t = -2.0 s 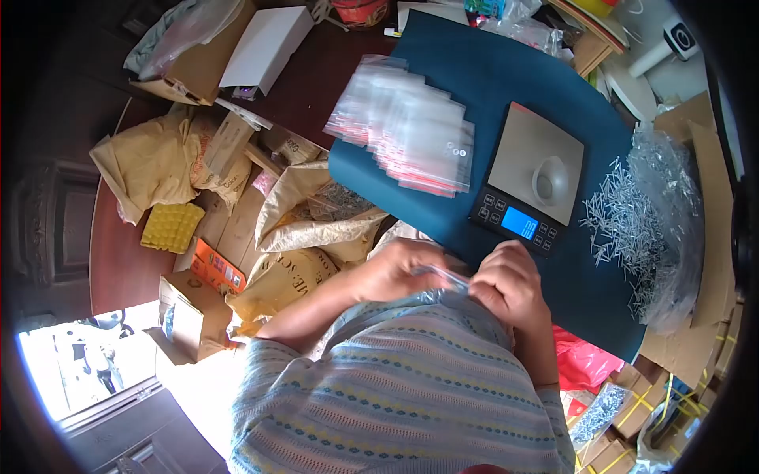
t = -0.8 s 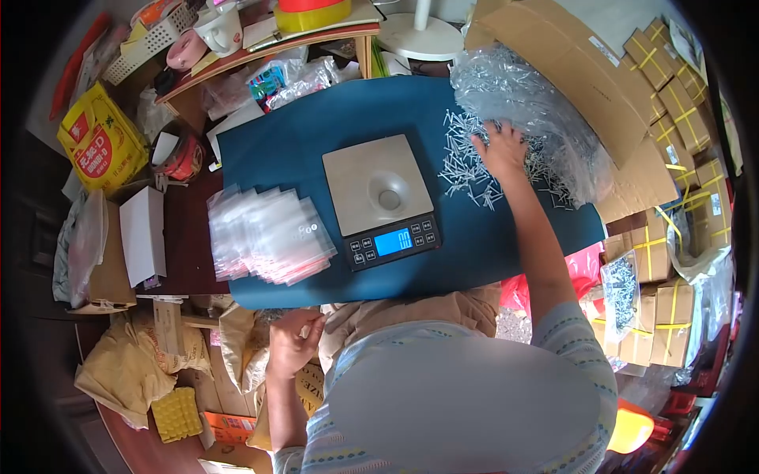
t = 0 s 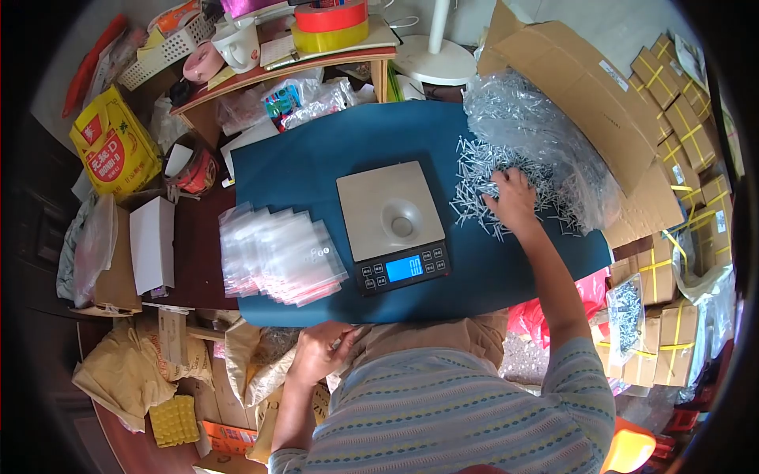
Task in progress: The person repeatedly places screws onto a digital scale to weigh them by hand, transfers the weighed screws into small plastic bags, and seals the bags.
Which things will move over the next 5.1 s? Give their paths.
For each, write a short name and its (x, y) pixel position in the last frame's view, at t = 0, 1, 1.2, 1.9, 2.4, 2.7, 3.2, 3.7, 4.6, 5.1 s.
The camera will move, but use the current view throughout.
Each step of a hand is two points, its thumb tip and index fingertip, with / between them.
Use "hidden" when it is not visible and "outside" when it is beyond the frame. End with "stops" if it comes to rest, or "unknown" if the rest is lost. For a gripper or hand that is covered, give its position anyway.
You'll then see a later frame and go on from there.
small clear zip bag: hidden hidden hidden hidden hidden (331, 258) (326, 261) (320, 260) (412, 341) (421, 320)
handful of silver screws: (503, 190) (503, 168) (501, 163) (398, 215) stops
left hand: (353, 334)/(350, 328) (362, 330)/(363, 324) (366, 330)/(363, 326) (361, 326)/(362, 319) (319, 281)/(322, 269) (329, 289)/(333, 278) (320, 283)/(321, 270) (303, 281)/(311, 264) (410, 343)/(401, 332) (399, 340)/(387, 337)
right hand: (486, 198)/(494, 178) (498, 178)/(493, 164) (496, 174)/(489, 161) (402, 211)/(398, 207) (467, 216)/(464, 210) (456, 223)/(453, 217) (413, 218)/(416, 204) (407, 207)/(414, 199) (406, 332)/(416, 334) (421, 260)/(422, 256)

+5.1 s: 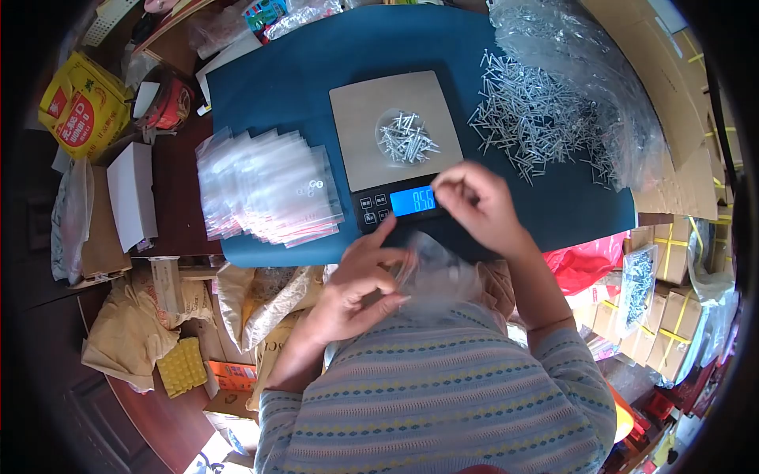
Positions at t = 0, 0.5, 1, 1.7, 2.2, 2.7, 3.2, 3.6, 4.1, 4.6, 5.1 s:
small clear plastic cup: (403, 135) (403, 135) (403, 135) (403, 135) (402, 136) (402, 133) (408, 138) (408, 138) (409, 140) (411, 182) (415, 140)
small clear zip bag: (432, 275) (405, 267) (358, 254) (369, 254) (378, 249) (376, 249) (377, 248) (376, 246) (382, 229) (388, 215) (371, 210)
handful of silver screws: (407, 137) (407, 137) (407, 137) (407, 137) (403, 137) (406, 136) (408, 139) (411, 139) (418, 137) (398, 193) (368, 215)
left hand: (403, 298)/(388, 295) (403, 291)/(396, 286) (344, 255)/(336, 256) (354, 257)/(347, 258) (369, 258)/(361, 255) (365, 256)/(358, 254) (368, 257)/(359, 252) (365, 255)/(357, 253) (374, 235)/(371, 230) (401, 220)/(405, 206) (359, 217)/(354, 215)
right hand: (436, 197)/(437, 191) (431, 135)/(434, 128) (476, 134)/(473, 118) (427, 145)/(426, 130) (397, 171)/(412, 107) (400, 165)/(411, 114) (413, 150)/(420, 131) (470, 101)/(506, 66) (414, 171)/(416, 114) (428, 209)/(384, 164) (421, 174)/(432, 112)

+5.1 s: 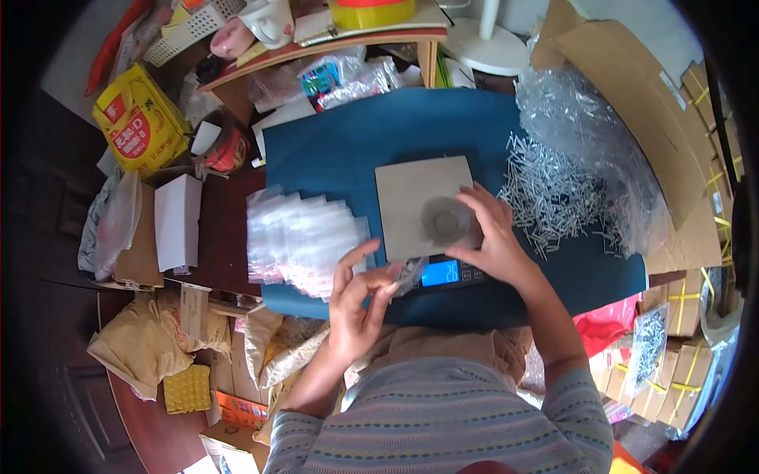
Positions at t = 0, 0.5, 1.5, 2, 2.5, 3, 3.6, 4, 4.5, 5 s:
white mug with spoon: (269, 21) (269, 21) (269, 21) (269, 21) (269, 21) (269, 21) (266, 21) (266, 96) (377, 269) (421, 302)
small clear zip bag: (406, 278) (414, 336) (412, 344) (396, 356) (298, 351) hidden hidden hidden hidden hidden
handful of silver screws: (403, 282) (411, 339) hidden hidden (296, 354) hidden hidden hidden hidden hidden
left hand: (395, 283)/(391, 282) (396, 345)/(396, 340) (411, 343)/(410, 333) (388, 357)/(385, 350) (282, 352)/(279, 344) (254, 125)/(250, 111) (254, 19)/(268, 31) (224, 130)/(243, 159) (307, 320)/(344, 318) (343, 350)/(363, 339)
right hand: (449, 250)/(461, 197) (440, 327)/(448, 320) (419, 343)/(423, 339) (399, 358)/(418, 350) (373, 331)/(377, 329) (517, 255)/(514, 254) (519, 257)/(519, 258) (518, 258)/(518, 257) (507, 271)/(507, 269) (497, 288)/(499, 275)

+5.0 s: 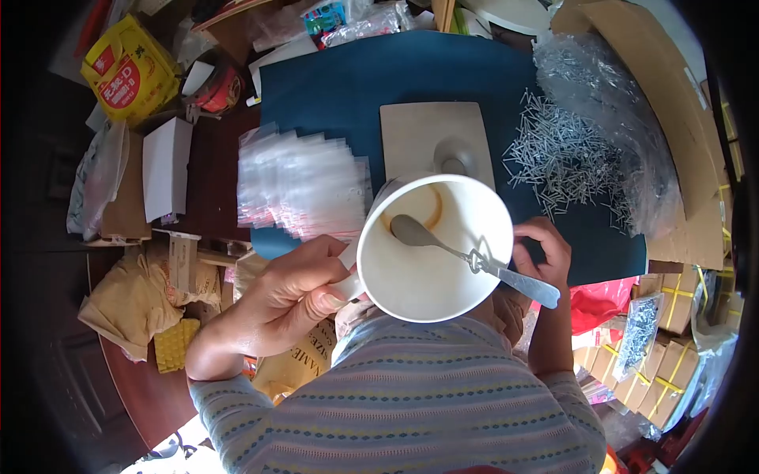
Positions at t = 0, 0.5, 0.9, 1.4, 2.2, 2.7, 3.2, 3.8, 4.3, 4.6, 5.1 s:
small clear plastic cup: (454, 160) (454, 160) (454, 160) (454, 160) (454, 160) (454, 160) (454, 160) (454, 160) (454, 160) (454, 160) (436, 149)
white mug with spoon: (433, 248) (537, 268) (567, 269) (658, 327) (674, 269) (671, 268) hidden hidden hidden hidden hidden
handful of silver screws: hidden hidden hidden hidden hidden hidden hidden (534, 153) (554, 136) (551, 123) (453, 119)
left hand: (340, 301)/(363, 289) (485, 285)/(484, 296) (513, 284)/(519, 271) (452, 272)/(464, 249) (432, 259)/(438, 240) (401, 257)/(408, 232) (350, 233)/(351, 214) (361, 215)/(361, 183) (390, 204)/(366, 154) (463, 192)/(459, 120) (454, 165)/(409, 99)
right hand: (508, 244)/(511, 229) (518, 313)/(566, 232) (532, 306)/(584, 236) (660, 331)/(672, 341) (671, 254)/(686, 279) (670, 265)/(681, 282) (567, 202)/(583, 179) (525, 162)/(530, 139) (546, 146)/(545, 133) (542, 134)/(540, 123) (447, 120)/(451, 103)

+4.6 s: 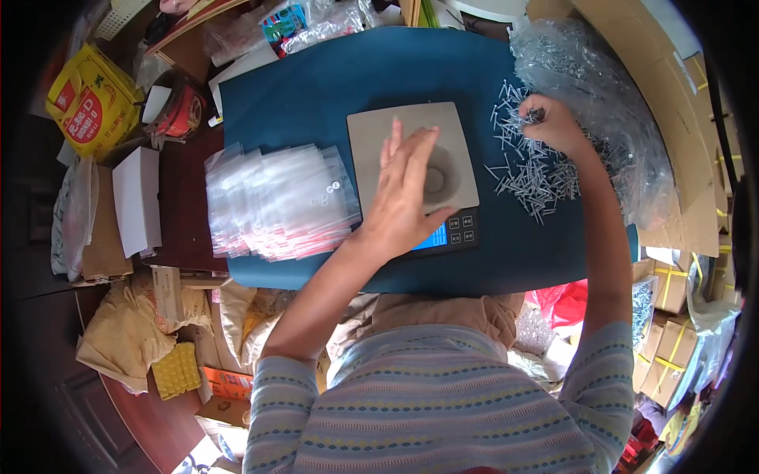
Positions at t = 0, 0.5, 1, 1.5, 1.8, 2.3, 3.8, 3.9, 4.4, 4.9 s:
small clear plastic cup: (436, 175) (411, 160) (413, 161) (408, 160) stops
small clear zip bag: hidden hidden hidden hidden (338, 197) (336, 201) (398, 297) (421, 296) stops
handful of silver screws: (534, 116) (428, 124) (415, 159) (409, 161) stops
left hand: (443, 204)/(434, 129) (432, 175)/(376, 110) (426, 180)/(410, 127) (351, 239)/(347, 221) (404, 268)/(406, 259) (330, 231)/(335, 220) (412, 290)/(410, 280) (429, 295)/(430, 281) stops
right hand: (524, 130)/(523, 118) (421, 128)/(425, 109) (430, 155)/(431, 145) (517, 160)/(504, 149) (437, 245)/(437, 229) (517, 205)/(516, 214) (462, 210)/(455, 221) (447, 237)/(441, 241) (410, 172)/(400, 150) (407, 163)/(415, 147)

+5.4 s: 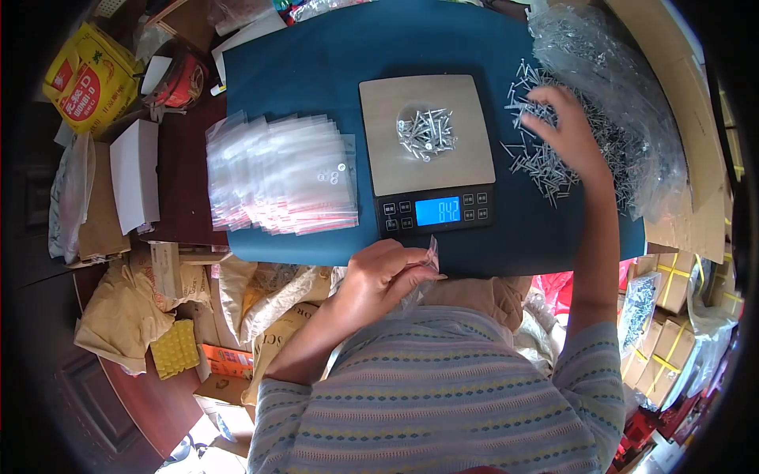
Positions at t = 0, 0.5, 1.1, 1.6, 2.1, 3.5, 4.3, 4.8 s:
small clear zip bag: (425, 273) (473, 305) (459, 276) (422, 299) (321, 205) (329, 209) stops
left hand: (431, 276)/(433, 256) (460, 329)/(461, 308) (436, 312)/(443, 306) (439, 331)/(452, 242) (342, 207)/(315, 175) stops
right hand: (526, 104)/(531, 97) (476, 300)/(498, 292) (489, 300)/(485, 276) (458, 306)/(446, 303) (477, 150)/(475, 131) (547, 139)/(549, 128) (545, 129)/(551, 130) (483, 125)/(465, 124)

